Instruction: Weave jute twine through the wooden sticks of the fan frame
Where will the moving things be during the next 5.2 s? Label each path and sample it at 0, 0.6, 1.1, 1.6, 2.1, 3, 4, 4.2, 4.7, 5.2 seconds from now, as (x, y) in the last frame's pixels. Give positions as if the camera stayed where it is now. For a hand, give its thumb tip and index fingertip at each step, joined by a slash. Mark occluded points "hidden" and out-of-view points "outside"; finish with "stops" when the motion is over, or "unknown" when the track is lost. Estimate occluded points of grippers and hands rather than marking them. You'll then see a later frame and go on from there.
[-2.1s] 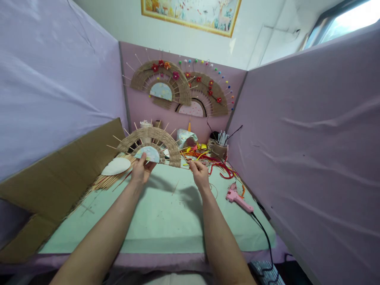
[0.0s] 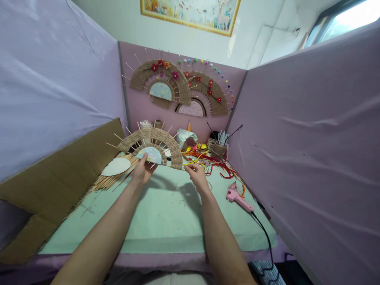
semicircular woven fan frame: (151, 145) (150, 149) (152, 150) (154, 151) (155, 153) (161, 157) (161, 159) (164, 162) stops
left hand: (147, 153)/(149, 152) (166, 164)/(169, 158) (159, 165)/(165, 158) (161, 169)/(166, 164) (157, 169)/(164, 164) (159, 173)/(166, 169) (154, 176)/(163, 173) (157, 178)/(166, 175) (159, 175)/(166, 175) (160, 165)/(162, 170)
right hand: (185, 166)/(185, 169) (182, 168)/(183, 171) (183, 168)/(184, 171) (185, 165)/(185, 170) (183, 166)/(183, 171) (186, 164)/(186, 169) (192, 162)/(192, 166) (187, 164)/(187, 167) stops

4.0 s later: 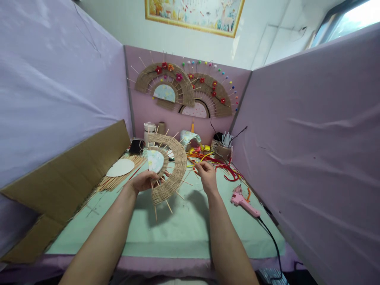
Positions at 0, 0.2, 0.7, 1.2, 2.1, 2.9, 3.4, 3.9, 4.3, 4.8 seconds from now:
semicircular woven fan frame: (165, 161) (168, 164) (170, 163) (169, 163) (167, 169) (167, 172) (153, 172) (153, 177) (152, 177) (156, 180)
strand of jute twine: (196, 165) (192, 167) (192, 167) (193, 167) (196, 167) (193, 168) (180, 170) (182, 168) (184, 167) (188, 166)
left hand: (158, 178)/(167, 175) (160, 180)/(170, 177) (163, 176)/(169, 177) (163, 166)/(166, 172) (163, 170)/(162, 172) (162, 170)/(163, 173) (148, 169)/(148, 175) (148, 174)/(147, 177) (148, 175)/(148, 177) (151, 178)/(152, 181)
right hand: (196, 164)/(195, 168) (191, 166)/(190, 169) (191, 165)/(191, 169) (192, 164)/(193, 169) (195, 164)/(197, 168) (192, 166)/(193, 170) (179, 170)/(179, 173) (182, 167)/(180, 170) (184, 166)/(183, 168) (187, 165)/(187, 168)

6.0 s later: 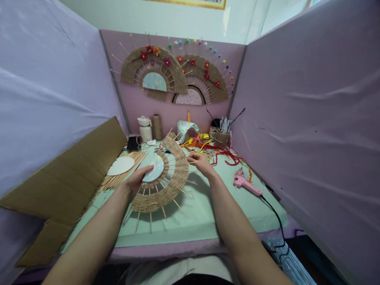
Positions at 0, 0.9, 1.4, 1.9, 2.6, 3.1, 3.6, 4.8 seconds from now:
semicircular woven fan frame: (163, 176) (168, 189) (167, 196) (164, 192) (167, 188) (171, 187) (158, 173) (147, 143)
strand of jute twine: (189, 159) (192, 153) (195, 161) (194, 157) (193, 156) (194, 153) (193, 155) (186, 157)
left hand: (155, 168)/(159, 170) (161, 180)/(167, 176) (161, 185)/(168, 179) (156, 181)/(165, 177) (159, 175)/(167, 171) (165, 178)/(172, 169) (161, 166)/(168, 160) (161, 156)/(160, 157)
right hand: (186, 158)/(188, 161) (191, 152)/(193, 155) (193, 161)/(196, 164) (196, 152)/(193, 158) (187, 156)/(188, 158) (189, 153)/(189, 155) (189, 152)/(188, 153) (184, 154)/(182, 159)

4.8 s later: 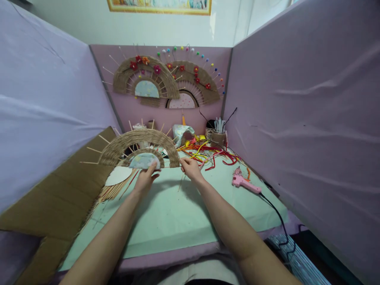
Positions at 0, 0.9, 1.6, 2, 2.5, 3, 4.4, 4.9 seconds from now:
semicircular woven fan frame: (141, 150) (136, 150) (136, 149) (142, 148) (147, 150) (144, 151) (145, 154) (150, 154)
left hand: (157, 163)/(156, 164) (146, 158)/(151, 156) (152, 159)/(153, 159) (152, 159)/(154, 160) (150, 160)/(154, 161) (145, 159)/(149, 160) stops
right hand: (179, 158)/(178, 164) (184, 155)/(179, 161) (178, 162)/(176, 165) (183, 158)/(182, 162) (180, 159)/(179, 163) (178, 162)/(178, 164) stops

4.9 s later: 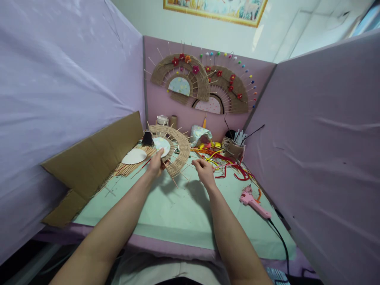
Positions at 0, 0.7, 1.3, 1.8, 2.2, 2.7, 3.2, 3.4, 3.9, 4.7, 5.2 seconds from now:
semicircular woven fan frame: (170, 145) (173, 145) (174, 145) (176, 149) (175, 150) (172, 150) (175, 152) (176, 151) (177, 152) (179, 153) (180, 154)
strand of jute twine: (193, 162) (192, 163) (194, 162) (195, 163) (197, 162) (198, 160) (197, 161) (198, 160) (205, 157) stops
right hand: (193, 160)/(193, 166) (192, 160)/(192, 165) (194, 160)/(194, 165) (194, 161)/(197, 165) (197, 160)/(198, 165) (198, 161)/(197, 162) (197, 159)/(198, 164) (198, 159)/(198, 162) (205, 157)/(204, 158) stops

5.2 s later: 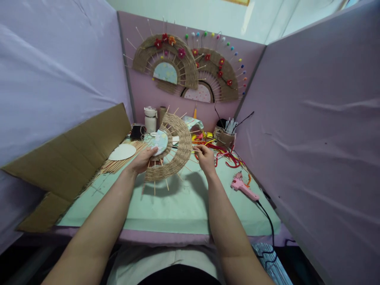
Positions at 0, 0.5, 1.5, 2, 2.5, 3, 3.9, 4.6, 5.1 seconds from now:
semicircular woven fan frame: (169, 146) (171, 152) (171, 162) (170, 157) (171, 158) (161, 162) (166, 172) (170, 162) (165, 142)
strand of jute twine: (195, 149) (202, 147) (202, 153) (203, 151) (200, 150) (195, 154) (199, 153) (208, 146) (202, 149)
left hand: (159, 148)/(161, 150) (158, 153)/(161, 152) (163, 156)/(164, 159) (159, 152)/(159, 156) (161, 153)/(161, 157) (152, 155)/(151, 159) (157, 162)/(161, 162) (169, 164)/(174, 156) (164, 165)/(155, 164)
right hand: (195, 148)/(193, 150) (200, 146)/(201, 149) (200, 152)/(204, 155) (203, 152)/(202, 153) (199, 150)/(200, 154) (194, 154)/(196, 156) (199, 151)/(200, 155) (206, 144)/(208, 143) (202, 144)/(203, 152)

